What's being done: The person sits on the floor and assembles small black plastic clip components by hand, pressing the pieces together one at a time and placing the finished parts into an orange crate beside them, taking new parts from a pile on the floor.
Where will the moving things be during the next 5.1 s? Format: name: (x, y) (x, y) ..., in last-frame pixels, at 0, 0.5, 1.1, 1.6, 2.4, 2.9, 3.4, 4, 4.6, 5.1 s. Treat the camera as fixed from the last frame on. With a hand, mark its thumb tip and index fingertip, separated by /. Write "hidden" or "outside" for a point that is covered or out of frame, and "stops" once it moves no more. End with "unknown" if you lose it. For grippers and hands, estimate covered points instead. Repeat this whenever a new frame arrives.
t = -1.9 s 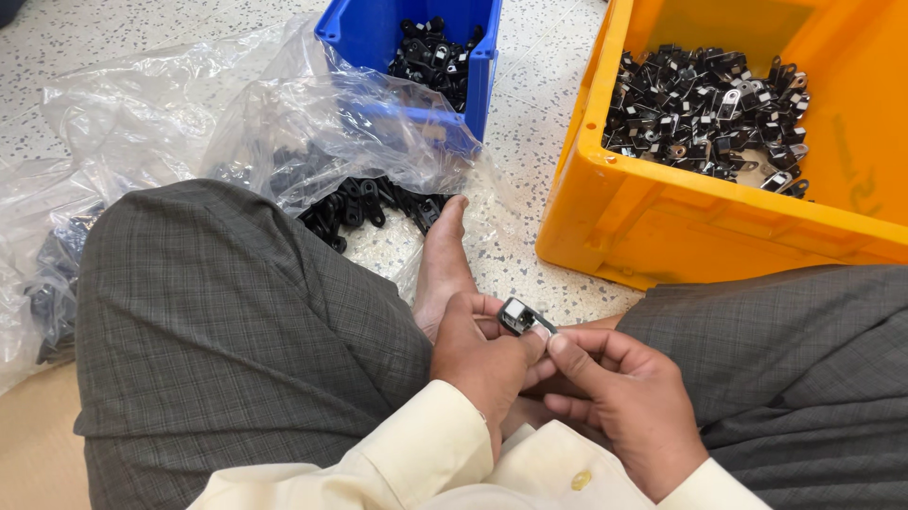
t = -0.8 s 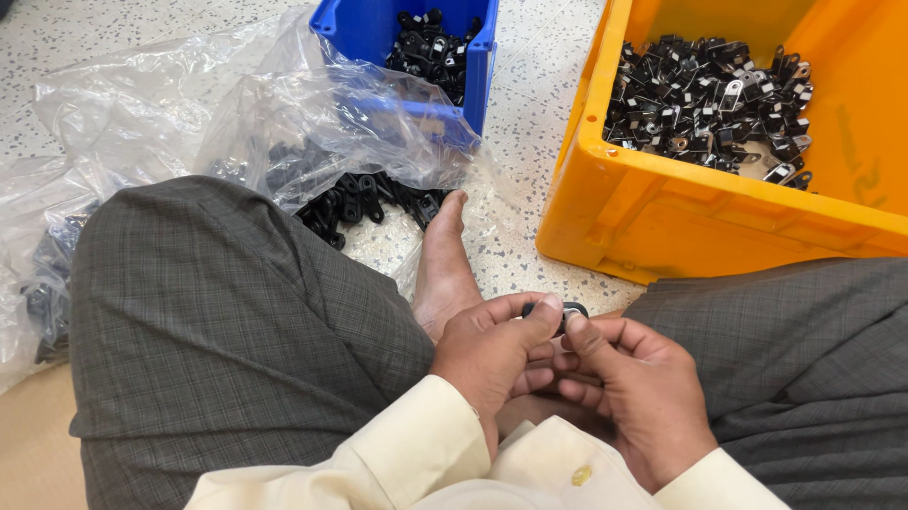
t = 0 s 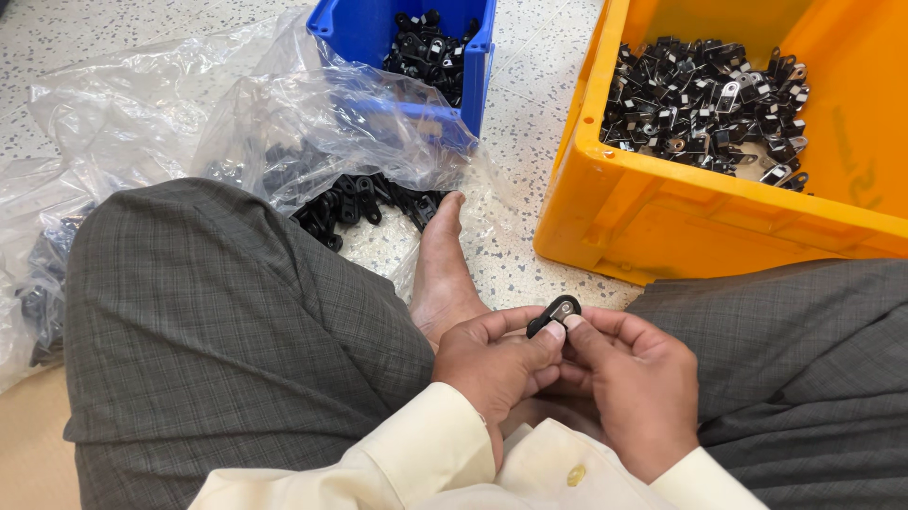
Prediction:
black clip with metal bracket: (555, 315) (567, 314) (544, 307) (574, 316) hidden hidden hidden hidden hidden hidden
metal bracket with bolt: hidden hidden hidden hidden hidden hidden hidden (727, 267) (644, 307) (627, 314)
left hand: (558, 331)/(552, 316) (551, 319)/(558, 328) (537, 305)/(541, 321) (566, 346)/(551, 276) (414, 221)/(410, 207) (405, 228)/(411, 215) (399, 240)/(406, 224) (391, 248)/(383, 231) (511, 357)/(521, 335) (517, 347)/(521, 325)
right hand: (581, 327)/(576, 320) (582, 329)/(571, 334) (581, 340)/(570, 331) (600, 330)/(591, 319) (629, 62)/(625, 47) (698, 178)/(694, 158) (614, 159)/(635, 152) (766, 252)/(736, 250) (659, 306)/(651, 295) (631, 322)/(628, 307)

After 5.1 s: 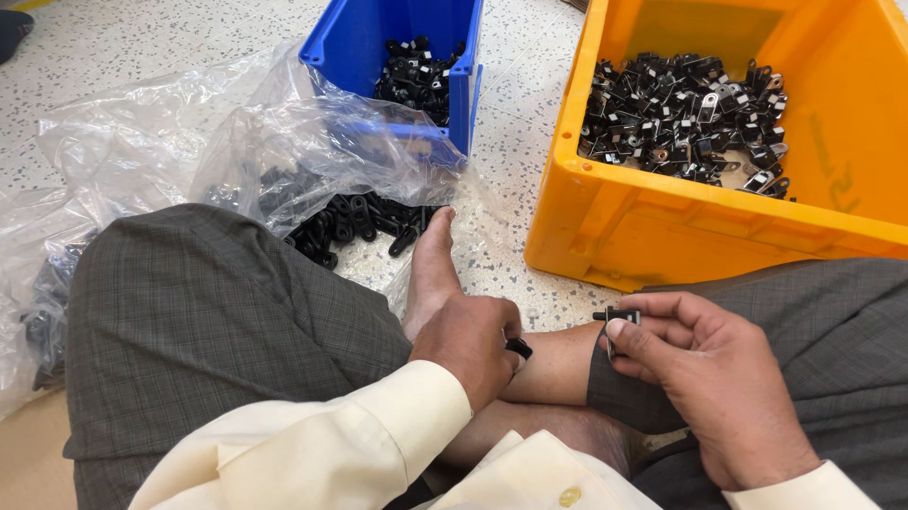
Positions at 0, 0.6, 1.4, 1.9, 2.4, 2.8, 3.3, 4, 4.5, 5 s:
metal bracket with bolt: (619, 322) (571, 345) (567, 331) (552, 327) (543, 333) (548, 339) (549, 336) (521, 332) (526, 333) (521, 319)
black plastic clip piece: (518, 347) (558, 368) (558, 328) (542, 323) (533, 332) (549, 333) (548, 337) (524, 329) (527, 330) (522, 319)
left hand: (512, 357)/(515, 336) (539, 337)/(535, 351) (537, 344)/(551, 324) (539, 346)/(534, 298) (536, 360)/(522, 313) (549, 366)/(538, 322) (547, 372)/(537, 328) (524, 361)/(523, 312) (528, 356)/(524, 318) (535, 339)/(512, 307)
right hand: (623, 329)/(620, 314) (563, 352)/(579, 336) (567, 339)/(563, 329) (578, 335)/(567, 334) (559, 335)/(561, 333) (570, 343)/(565, 356) (569, 346)/(560, 357) (550, 366)/(548, 347) (549, 349)/(546, 350) (553, 346)/(545, 344)

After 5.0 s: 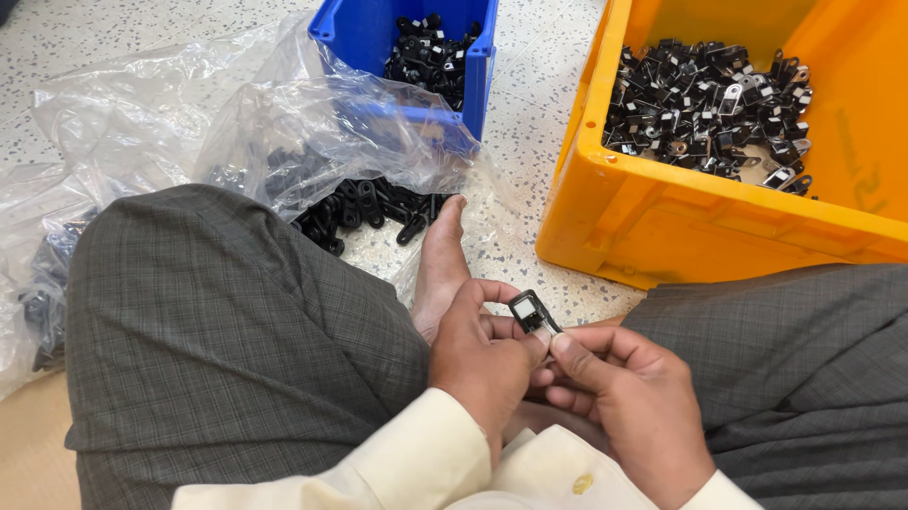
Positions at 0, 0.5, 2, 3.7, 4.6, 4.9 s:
metal bracket with bolt: (531, 313) (536, 329) (563, 321) hidden hidden hidden
black plastic clip piece: (532, 313) (538, 326) (562, 321) hidden hidden hidden
metal bracket with bolt: hidden hidden hidden hidden (690, 308) (672, 294)
left hand: (544, 334)/(521, 300) (555, 337)/(520, 309) (550, 329)/(545, 324) (454, 231)/(443, 217) (539, 328)/(530, 327) (539, 323)/(534, 322)
right hand: (562, 341)/(554, 339) (584, 334)/(572, 337) (586, 330)/(573, 325) (633, 166)/(647, 151) (700, 325)/(701, 295) (678, 315)/(686, 282)

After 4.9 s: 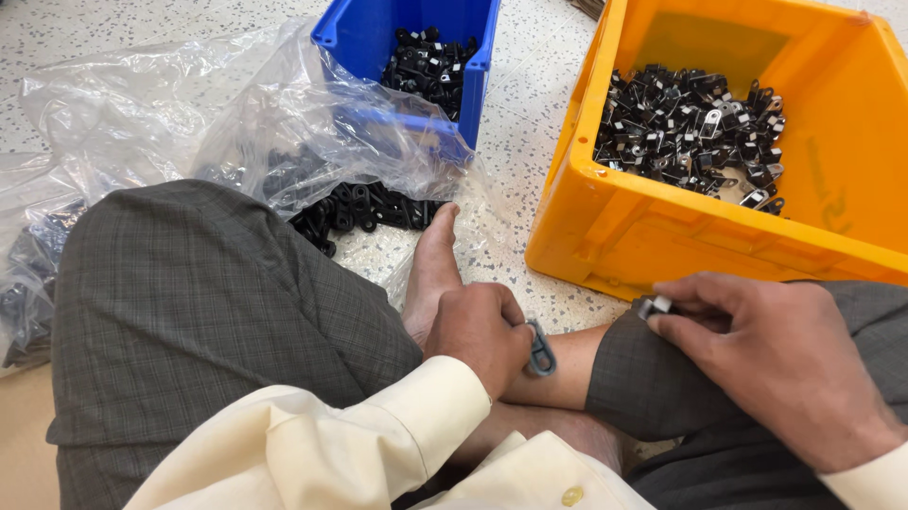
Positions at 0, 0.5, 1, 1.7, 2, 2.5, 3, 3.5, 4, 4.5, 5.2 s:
metal bracket with bolt: (654, 306) (583, 341) (572, 343) (561, 334) (562, 330) (556, 325) (553, 337) (549, 335) (549, 332) (543, 314) (532, 318)
black plastic clip piece: (539, 350) (567, 361) (559, 340) (552, 329) (552, 327) (542, 325) (553, 337) (548, 332) (545, 332) (543, 315) (533, 318)
left hand: (526, 331)/(521, 330) (547, 333)/(547, 348) (545, 350)/(546, 339) (550, 354)/(540, 313) (555, 354)/(536, 323) (547, 363)/(534, 316) (554, 365)/(549, 319) (539, 359)/(545, 313) (540, 355)/(538, 313) (545, 343)/(544, 300) (546, 345)/(518, 310)
right hand: (659, 326)/(668, 295) (582, 352)/(602, 327) (571, 358)/(580, 326) (579, 333)/(577, 328) (578, 332)/(578, 328) (559, 335)/(566, 323) (577, 335)/(568, 352) (569, 345)/(569, 345) (567, 346)/(553, 354) (565, 355)/(559, 355) (573, 346)/(559, 348)

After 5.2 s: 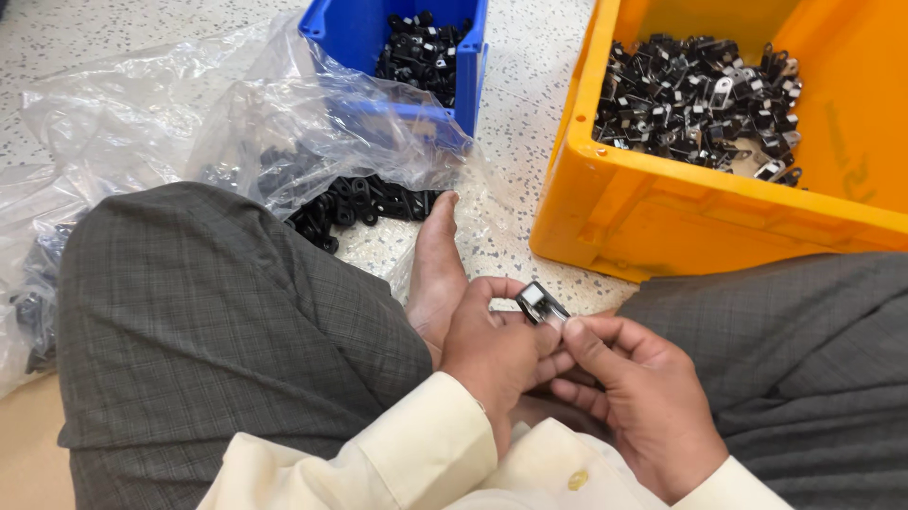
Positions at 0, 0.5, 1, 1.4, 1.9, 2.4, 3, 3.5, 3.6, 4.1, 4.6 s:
metal bracket with bolt: (539, 305) (568, 324) (577, 310) (561, 307) (558, 313) (561, 325) (568, 322) (554, 302) (566, 305) stops
black plastic clip piece: (541, 305) (554, 315) (564, 308) (553, 304) (550, 311) (551, 321) (567, 322) (553, 302) (564, 306) stops
left hand: (554, 331)/(526, 297) (568, 313)/(564, 303) (564, 300)/(560, 293) (555, 300)/(547, 285) (555, 316)/(544, 296) (567, 315)/(562, 308) (544, 295)/(552, 310) (537, 296)/(545, 309) (541, 299)/(547, 311) (546, 306)/(544, 315) (537, 309)/(539, 299)
right hand: (582, 331)/(568, 334) (598, 324)/(585, 329) (589, 324)/(578, 330) (594, 323)/(575, 328) (577, 333)/(564, 338) (582, 317)/(575, 315) (595, 301)/(582, 309) (597, 319)/(590, 311) (590, 324)/(590, 311) (588, 340)/(601, 308) (597, 305)/(585, 301)

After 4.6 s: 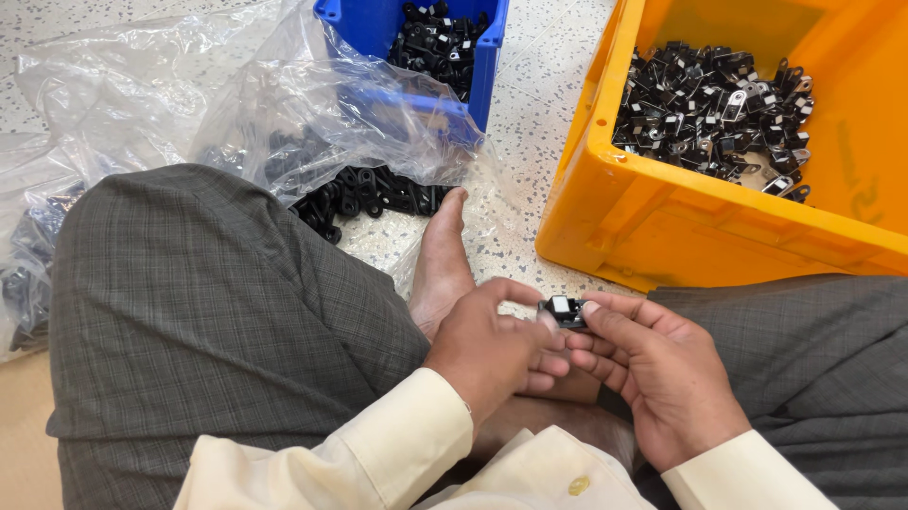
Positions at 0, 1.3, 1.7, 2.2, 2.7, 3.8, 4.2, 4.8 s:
metal bracket with bolt: hidden hidden (754, 281) (732, 315) (729, 303) (688, 352) (632, 333) (576, 351)
black plastic clip piece: hidden hidden (530, 306) (519, 340) (515, 341) (519, 348) (562, 355) (566, 368)
left hand: (540, 312)/(541, 302) (407, 226)/(404, 218) (531, 312)/(525, 291) (507, 332)/(521, 312) (513, 331)/(517, 311) (511, 330)/(505, 321) (544, 329)/(540, 337) (550, 327)/(551, 335)
right hand: (599, 312)/(586, 306) (692, 169)/(699, 164) (780, 267)/(758, 240) (718, 326)/(732, 290) (731, 320)/(743, 292) (683, 358)/(686, 321) (633, 349)/(648, 311) (575, 364)/(582, 329)

